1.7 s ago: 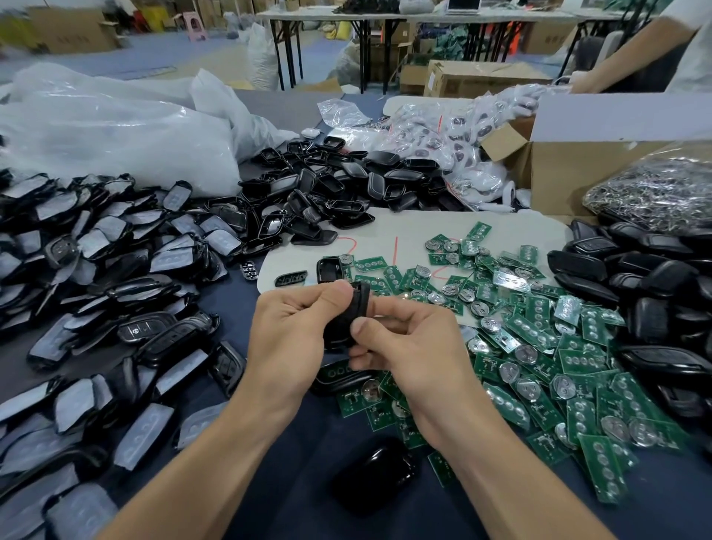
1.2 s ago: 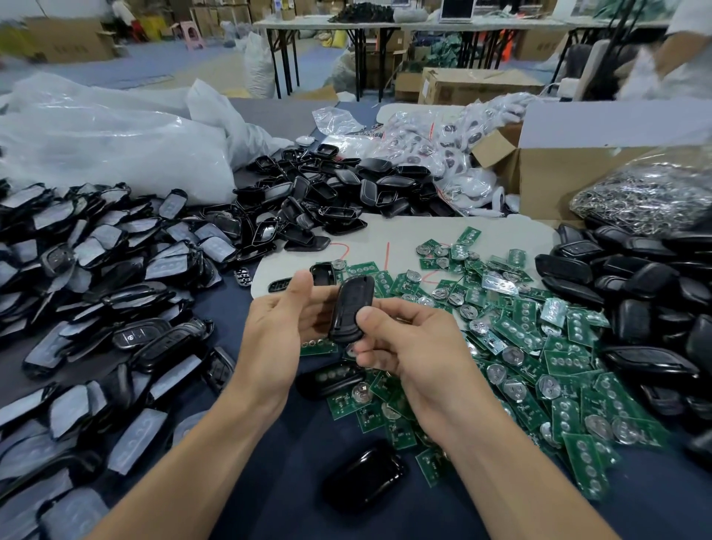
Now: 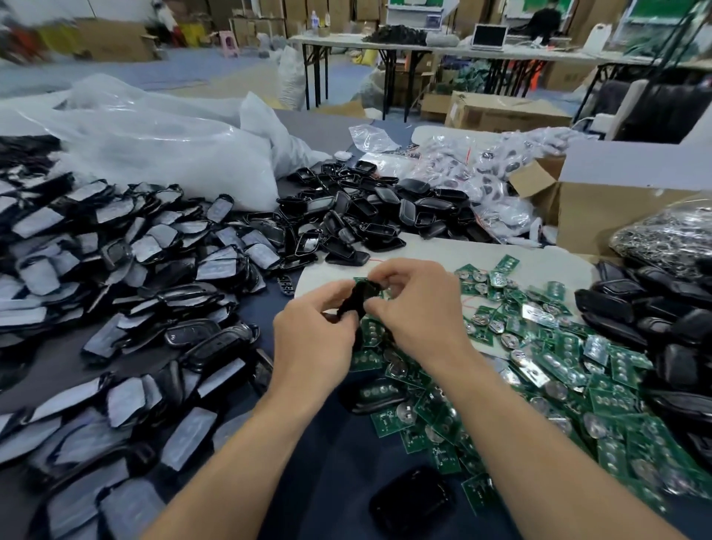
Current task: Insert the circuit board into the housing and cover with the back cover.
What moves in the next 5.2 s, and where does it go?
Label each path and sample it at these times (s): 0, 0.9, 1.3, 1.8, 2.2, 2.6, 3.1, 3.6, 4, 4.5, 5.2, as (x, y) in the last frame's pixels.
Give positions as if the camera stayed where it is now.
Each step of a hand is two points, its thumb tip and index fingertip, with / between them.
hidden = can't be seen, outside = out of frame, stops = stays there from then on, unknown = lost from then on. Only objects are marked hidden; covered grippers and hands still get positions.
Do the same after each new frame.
black key fob housing: (358, 297) (332, 299) (350, 300) (352, 298) (374, 301) (373, 300) (377, 297) (393, 298) (398, 306) (397, 315) (406, 318)
green circuit board: hidden hidden (417, 314) (428, 319) (426, 307) (417, 313) (424, 308) (414, 311) (407, 317) stops
left hand: (352, 310)/(356, 279) (323, 312)/(338, 270) (346, 311)/(347, 290) (354, 315)/(365, 304) (378, 325)/(374, 311) (372, 316)/(384, 318) (366, 310)/(383, 274) (375, 316)/(394, 310) (383, 330)/(387, 332) (390, 324)/(390, 348) (400, 344)/(403, 303)
right hand: (368, 307)/(365, 280) (439, 323)/(434, 277) (447, 339)/(410, 288) (425, 320)/(428, 303) (432, 309)/(435, 303) (424, 317)/(436, 302) (434, 307)/(441, 305) (426, 307)/(432, 306) (418, 310)/(426, 306) (410, 313)/(423, 314) (419, 311)/(414, 309)

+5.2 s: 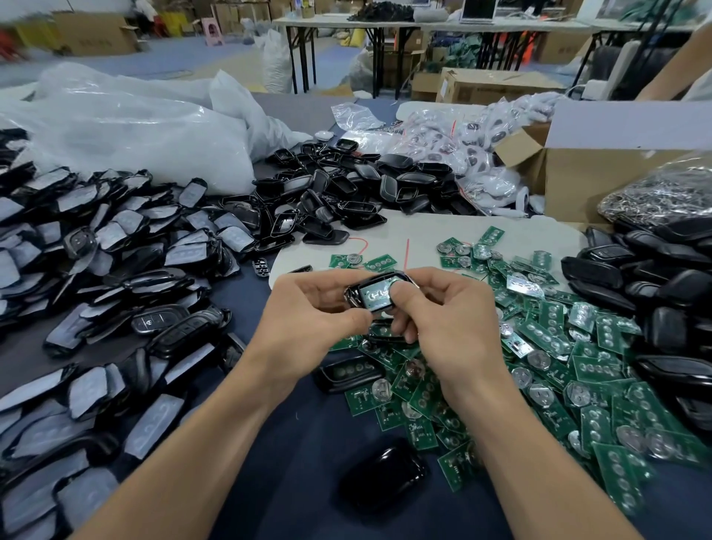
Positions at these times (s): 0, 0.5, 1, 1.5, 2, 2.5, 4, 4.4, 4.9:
black key fob housing: (378, 293) (372, 294) (310, 257) (74, 218) (116, 222) (138, 228) (333, 300) (316, 305) (322, 321)
green circuit board: (378, 294) (372, 297) (314, 257) (72, 215) (115, 220) (137, 226) (334, 300) (315, 317) hidden
black back cover with gray pad: hidden hidden hidden hidden (227, 321) (251, 326) (370, 310) (355, 303) (365, 317)
left hand: (372, 320)/(375, 277) (372, 306)/(377, 309) (306, 264)/(313, 260) (90, 242)/(81, 214) (124, 240)/(119, 221) (142, 243)/(139, 225) (365, 296)/(363, 280) (350, 286)/(352, 277) (369, 301)/(365, 291)
right hand: (392, 285)/(385, 282) (378, 300)/(377, 298) (366, 299)/(355, 285) (209, 328)/(160, 326) (254, 309)/(237, 299) (250, 321)/(266, 316) (370, 327)/(363, 310) (370, 309)/(345, 317) (358, 351)/(372, 322)

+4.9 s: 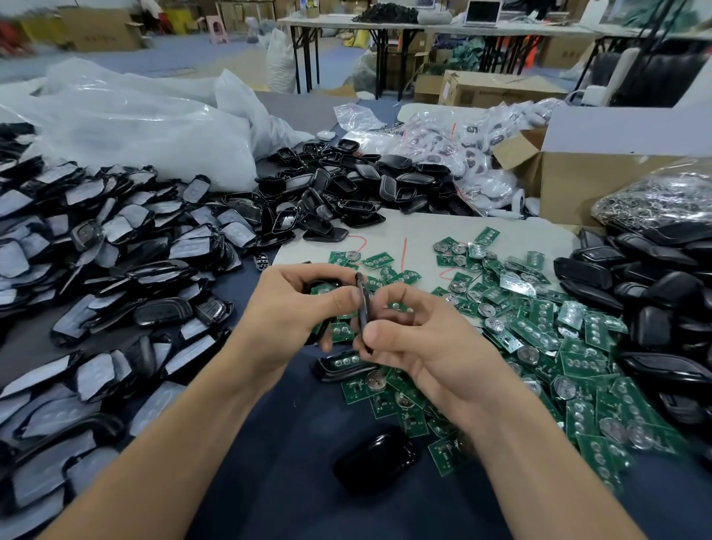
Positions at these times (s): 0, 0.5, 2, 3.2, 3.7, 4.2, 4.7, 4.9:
black key fob housing: (322, 312) (308, 325) (362, 306) (364, 308) (363, 305) (372, 310) stops
black back cover with gray pad: (363, 308) (381, 300) (368, 305) (367, 307) (365, 304) (372, 308) stops
left hand: (367, 294)/(363, 285) (349, 318)/(367, 305) (348, 320)/(368, 274) (368, 329)/(364, 283) (367, 325)/(363, 281) (359, 288)/(365, 279) (354, 288)/(368, 281) (357, 296)/(373, 289)
right hand: (355, 340)/(369, 313) (363, 319)/(356, 292) (365, 327)/(363, 271) (367, 335)/(357, 295) (367, 328)/(351, 290) (365, 326)/(363, 274) (373, 325)/(376, 252) (375, 323)/(361, 280)

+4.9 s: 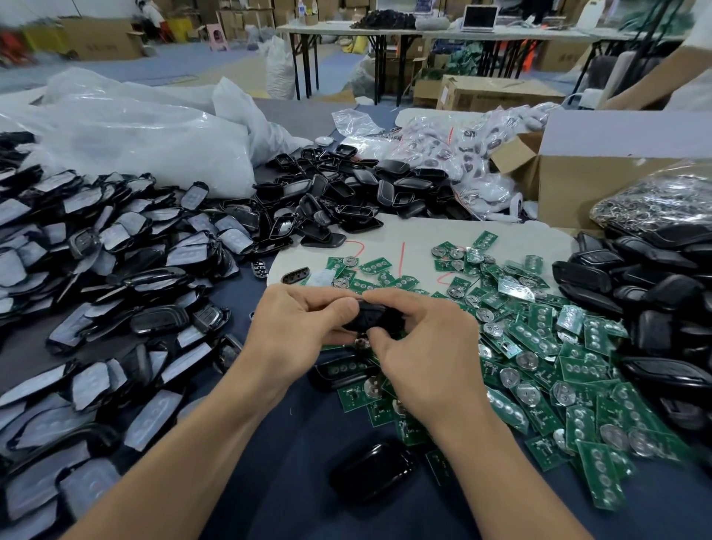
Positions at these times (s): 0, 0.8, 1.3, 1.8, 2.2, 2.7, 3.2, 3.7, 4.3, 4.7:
black key fob housing: (373, 318) (359, 310) (348, 303) (350, 302) (620, 202) hidden hidden hidden hidden hidden
black back cover with gray pad: (373, 316) (359, 307) (347, 303) (350, 301) (620, 202) hidden hidden hidden hidden hidden
black key fob housing: hidden hidden hidden hidden hidden hidden (347, 234) (399, 299) (364, 283) (329, 277)
left hand: (353, 303)/(369, 296) (364, 310)/(369, 282) (347, 262)/(370, 279) (308, 250)/(366, 286) (296, 251)/(334, 273) (302, 285)/(269, 235) (319, 293)/(315, 266) (323, 287)/(319, 256) (360, 287)/(358, 251) (317, 275)/(339, 270)
right hand: (372, 330)/(356, 287) (367, 314)/(361, 295) (349, 318)/(344, 305) (354, 314)/(349, 303) (582, 224)/(510, 223) (362, 267)/(354, 238) (368, 240)/(348, 228) (406, 304)/(382, 294) (369, 310)/(351, 266) (380, 338)/(394, 329)

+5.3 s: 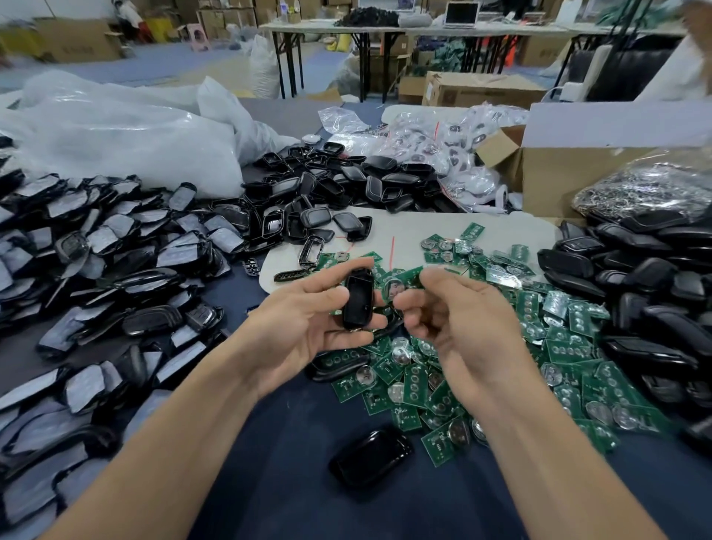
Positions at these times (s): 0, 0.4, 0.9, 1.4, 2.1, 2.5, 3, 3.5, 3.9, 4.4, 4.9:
black key fob housing: (357, 297) (361, 302) (362, 302) (351, 307) (360, 289) (355, 294) (371, 298) (369, 305) (376, 301) (376, 305) (252, 250)
green circuit board: (402, 283) (401, 284) (400, 290) (393, 290) (392, 295) (386, 294) (379, 301) (372, 308) (375, 305) (309, 274) (251, 247)
left hand: (348, 291)/(374, 265) (350, 295)/(380, 271) (356, 290)/(372, 263) (351, 300)/(369, 291) (364, 301)/(378, 257) (356, 301)/(362, 278) (364, 305)/(366, 285) (365, 311)/(365, 297) (365, 309)/(366, 292) (374, 306)/(386, 283) (254, 256)/(241, 255)
right hand: (421, 274)/(410, 282) (402, 306)/(394, 268) (402, 299)/(388, 280) (399, 296)/(410, 282) (390, 291)/(388, 298) (389, 295)/(401, 292) (383, 296)/(394, 298) (375, 303)/(394, 305) (378, 299)/(379, 305) (380, 308)/(379, 295) (366, 297)/(350, 280)

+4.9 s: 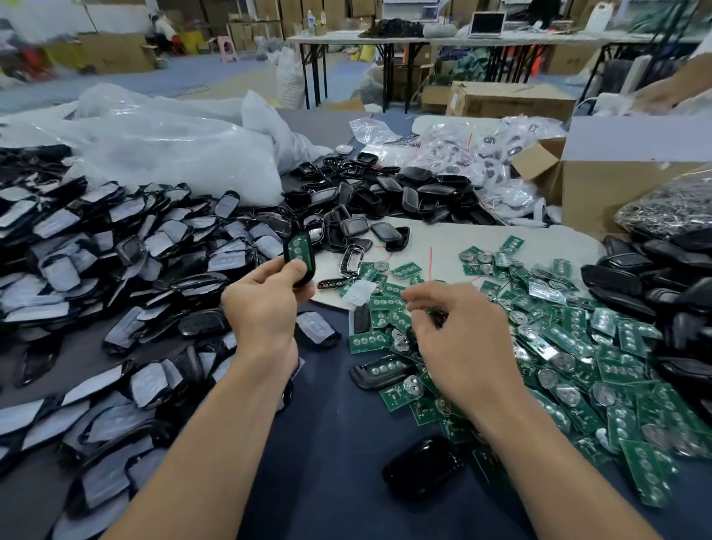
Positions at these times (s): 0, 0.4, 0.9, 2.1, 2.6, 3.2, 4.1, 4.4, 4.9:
black key fob housing: (299, 258) (298, 255) (288, 253) (396, 301) (395, 296) (401, 301) (378, 288) (340, 310) (357, 296)
green circuit board: (299, 255) (298, 250) (288, 250) hidden hidden hidden (379, 285) (342, 308) (357, 296)
black back cover with gray pad: (317, 328) (317, 328) (295, 320) (424, 292) (413, 292) (422, 298) (426, 293) (428, 301) (412, 319)
left hand: (301, 264)/(290, 262) (301, 263)/(294, 261) (293, 265)/(284, 262) (400, 304)/(406, 269) (393, 293)/(394, 273) (400, 301)/(394, 268) (373, 275)/(386, 275) (358, 289)/(376, 280) (393, 303)/(391, 288)
right hand: (413, 307)/(397, 290) (346, 302)/(345, 297) (309, 315)/(317, 310) (416, 299)/(429, 307) (398, 303)/(394, 283) (396, 310)/(404, 274) (421, 299)/(404, 288) (421, 304)/(413, 296) (402, 321)/(391, 308)

